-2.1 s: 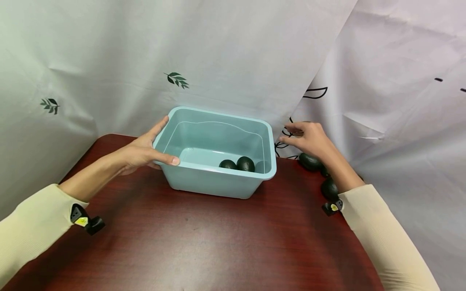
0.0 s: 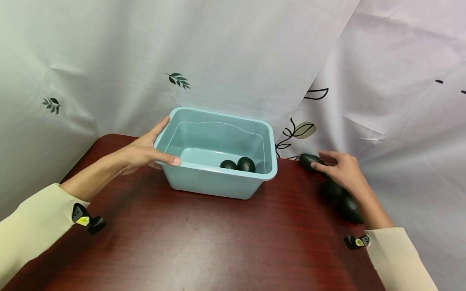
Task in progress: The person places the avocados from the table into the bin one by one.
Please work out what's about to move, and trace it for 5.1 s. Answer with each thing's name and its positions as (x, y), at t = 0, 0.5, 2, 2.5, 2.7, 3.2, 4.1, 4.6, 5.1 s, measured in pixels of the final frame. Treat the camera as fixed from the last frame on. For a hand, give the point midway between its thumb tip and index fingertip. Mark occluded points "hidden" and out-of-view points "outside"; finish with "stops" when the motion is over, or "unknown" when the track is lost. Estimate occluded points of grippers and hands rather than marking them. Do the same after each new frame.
right hand: (314, 159) (324, 169) (349, 196) (352, 201) (353, 201) (356, 206) (353, 210) (355, 208) (357, 206)

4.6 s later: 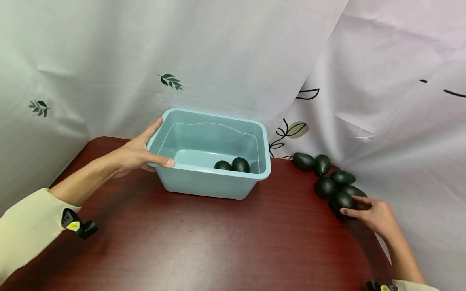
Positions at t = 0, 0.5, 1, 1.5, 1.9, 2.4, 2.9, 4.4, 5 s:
large dark green avocado: (343, 205) (345, 203) (346, 197) (341, 189) (340, 183) (337, 174) (331, 168) (310, 151) (298, 143)
right hand: (347, 205) (349, 204) (350, 199) (344, 191) (342, 185) (338, 175) (333, 168) (309, 151) (297, 142)

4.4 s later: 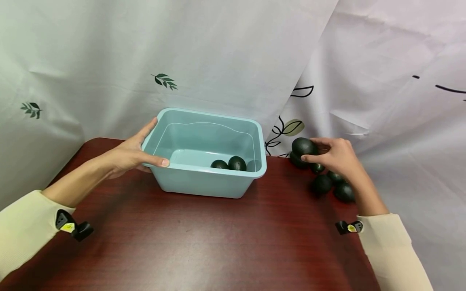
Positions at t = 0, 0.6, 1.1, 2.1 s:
large dark green avocado: (305, 149) (293, 141) (290, 136) (279, 123)
right hand: (304, 148) (293, 140) (288, 135) (277, 123)

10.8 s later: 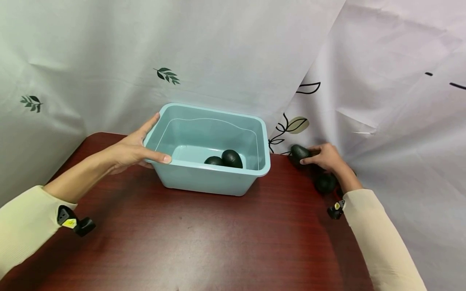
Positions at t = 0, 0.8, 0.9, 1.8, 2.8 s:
pear-shaped dark green avocado: (301, 154) (301, 145) (301, 145) (296, 136) (287, 126)
right hand: (303, 156) (302, 147) (302, 146) (297, 138) (287, 127)

